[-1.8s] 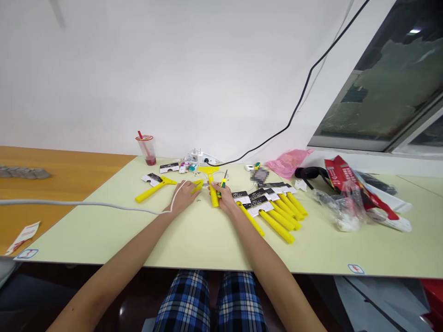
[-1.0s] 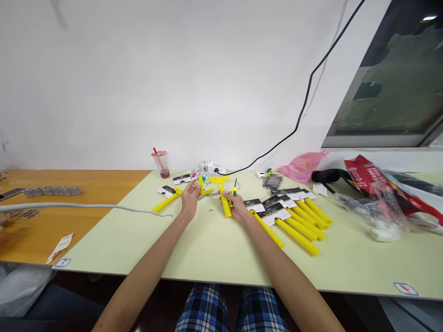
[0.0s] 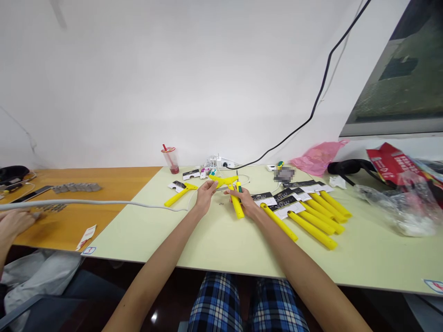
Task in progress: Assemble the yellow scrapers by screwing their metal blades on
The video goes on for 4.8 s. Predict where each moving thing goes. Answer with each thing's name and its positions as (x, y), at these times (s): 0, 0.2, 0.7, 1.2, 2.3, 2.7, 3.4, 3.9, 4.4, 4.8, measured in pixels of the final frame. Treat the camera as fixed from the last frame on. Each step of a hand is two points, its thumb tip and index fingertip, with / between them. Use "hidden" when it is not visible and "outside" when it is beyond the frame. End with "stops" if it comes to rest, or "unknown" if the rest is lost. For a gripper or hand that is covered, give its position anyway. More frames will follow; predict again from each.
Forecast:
yellow scraper handle: (235, 197) (236, 200) (238, 202) (240, 203) (240, 203) (241, 203) (241, 202) (242, 204) (249, 198) (244, 201)
green and yellow screwdriver: (239, 187) (239, 185) (237, 185) (235, 185) (237, 187) (237, 187) (236, 183) (235, 184) (250, 180) (244, 180)
yellow blade clamp strip: (217, 179) (219, 181) (221, 185) (225, 187) (227, 183) (228, 182) (230, 185) (229, 188) (243, 180) (238, 182)
left hand: (218, 181)/(215, 185) (221, 183)/(217, 187) (226, 189)/(220, 188) (227, 191)/(223, 183) (226, 188)/(221, 186) (221, 184)/(219, 186) (223, 187)/(221, 190) (223, 188)/(221, 188) (218, 188)/(217, 187) (224, 189)/(223, 188)
right hand: (225, 190)/(232, 190) (227, 184)/(231, 188) (227, 186)/(230, 189) (227, 188)/(229, 191) (225, 187)/(231, 192) (225, 186)/(231, 191) (227, 185)/(232, 192) (226, 187)/(231, 194) (241, 175)/(243, 185) (235, 179)/(238, 187)

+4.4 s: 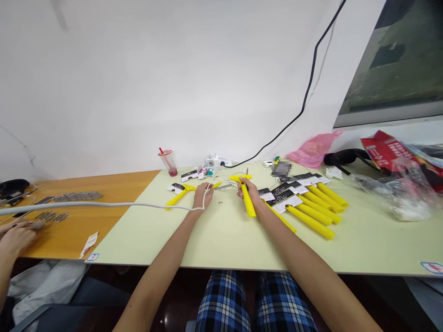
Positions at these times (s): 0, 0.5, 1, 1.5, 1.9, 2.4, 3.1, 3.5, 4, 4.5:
green and yellow screwdriver: (246, 177) (241, 178) stops
yellow blade clamp strip: (240, 178) (235, 181) stops
thin metal scraper blade: (226, 186) (226, 186) (226, 186) (226, 186) (226, 186) (226, 186) (226, 189) (226, 189) (212, 174) (229, 181)
left hand: (216, 188)/(215, 187) (223, 188)/(221, 187) (223, 188)/(220, 189) (227, 190)/(221, 189) (227, 189)/(223, 189) (226, 190)/(223, 189) (225, 189)/(221, 188) (226, 189)/(224, 188) (218, 173)/(218, 178) (228, 177)/(227, 183)
right hand: (237, 173)/(240, 183) (232, 178)/(236, 185) (231, 180)/(236, 186) (229, 180)/(234, 187) (229, 182)/(235, 187) stops

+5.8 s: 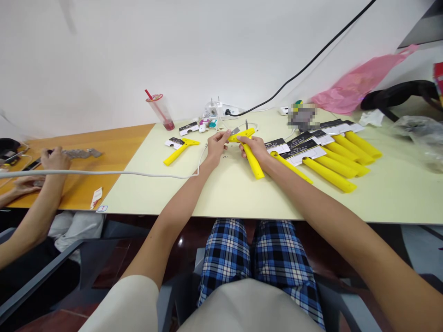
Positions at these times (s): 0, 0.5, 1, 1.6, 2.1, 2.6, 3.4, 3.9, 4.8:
green and yellow screwdriver: (248, 131) (251, 135) (257, 135) (253, 137) (252, 137) (257, 136) stops
right hand: (235, 136)/(242, 141) (235, 135)/(242, 140) (236, 136)/(251, 139) (232, 141)/(248, 142) (232, 138)/(245, 142) (239, 133)/(247, 138) (244, 128)/(250, 138) (244, 130)/(249, 138) (242, 133)/(244, 142)

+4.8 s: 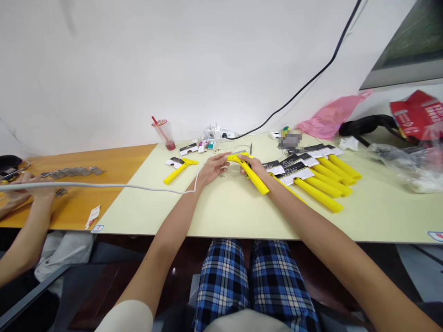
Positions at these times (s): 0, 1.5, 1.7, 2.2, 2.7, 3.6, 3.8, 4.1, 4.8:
left hand: (228, 158)/(231, 153) (225, 173)/(221, 172) (224, 173)/(221, 173) (224, 166)/(222, 167) (228, 163)/(226, 163) (231, 164)/(228, 164) (229, 163)/(227, 164) (222, 156)/(219, 158) (216, 161)/(216, 159)
right hand: (237, 155)/(240, 163) (235, 157)/(246, 161) (235, 157)/(246, 161) (234, 159)/(246, 162) (232, 161)/(245, 162) (230, 162)/(244, 164) (231, 162)/(244, 163) (232, 160)/(244, 162) (236, 156)/(246, 160)

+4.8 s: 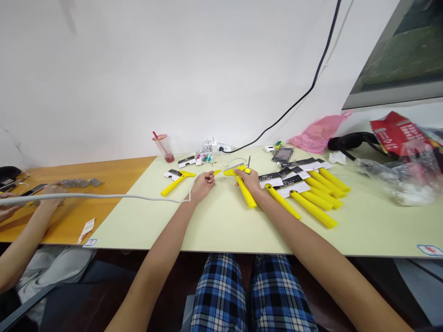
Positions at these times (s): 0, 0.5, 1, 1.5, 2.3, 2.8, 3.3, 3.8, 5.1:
yellow scraper handle: (244, 188) (244, 189) (242, 191) (243, 191) (244, 188) (244, 185) (243, 186) (238, 192) (227, 173)
green and yellow screwdriver: (248, 170) (247, 170) (244, 172) (243, 172) (247, 170) (248, 169) (245, 170) (236, 175) hidden
yellow blade clamp strip: (235, 171) (234, 172) (231, 175) (232, 173) (233, 170) (234, 168) (232, 169) (225, 178) (212, 167)
thin metal scraper blade: (234, 167) (233, 168) (230, 171) (230, 170) (232, 166) (233, 165) (230, 167) (223, 175) hidden
left hand: (213, 174)/(214, 172) (217, 178)/(215, 176) (220, 179)/(216, 180) (225, 174)/(223, 177) (221, 173)/(218, 175) (227, 178)/(225, 178) (219, 165)/(217, 168) (231, 174)/(226, 172) (212, 159)/(216, 162)
right hand: (232, 169)/(242, 173) (231, 171)/(242, 174) (229, 173)/(241, 175) (228, 174)/(240, 176) (233, 169)/(239, 173) (234, 168)/(240, 172) (233, 171)/(238, 173) (223, 179)/(231, 179) unknown

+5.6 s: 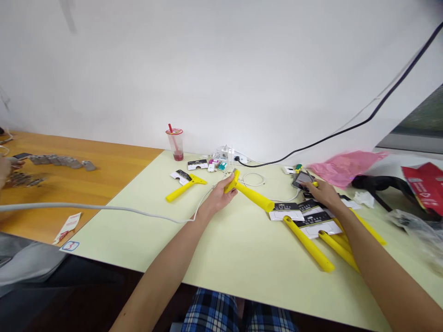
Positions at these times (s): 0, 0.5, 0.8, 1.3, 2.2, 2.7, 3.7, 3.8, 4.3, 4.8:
yellow scraper handle: (251, 193) (251, 190) (253, 203) (259, 217) (259, 221) (260, 222) (261, 221) (261, 221) (263, 219) (262, 218)
green and yellow screwdriver: hidden (310, 174) (258, 195) (262, 199) (263, 200) (263, 201) (265, 200) (266, 200) (271, 199) (271, 200)
yellow blade clamp strip: (233, 182) (231, 181) (235, 186) (244, 196) (243, 198) (243, 199) (245, 197) (246, 196) (252, 194) (252, 194)

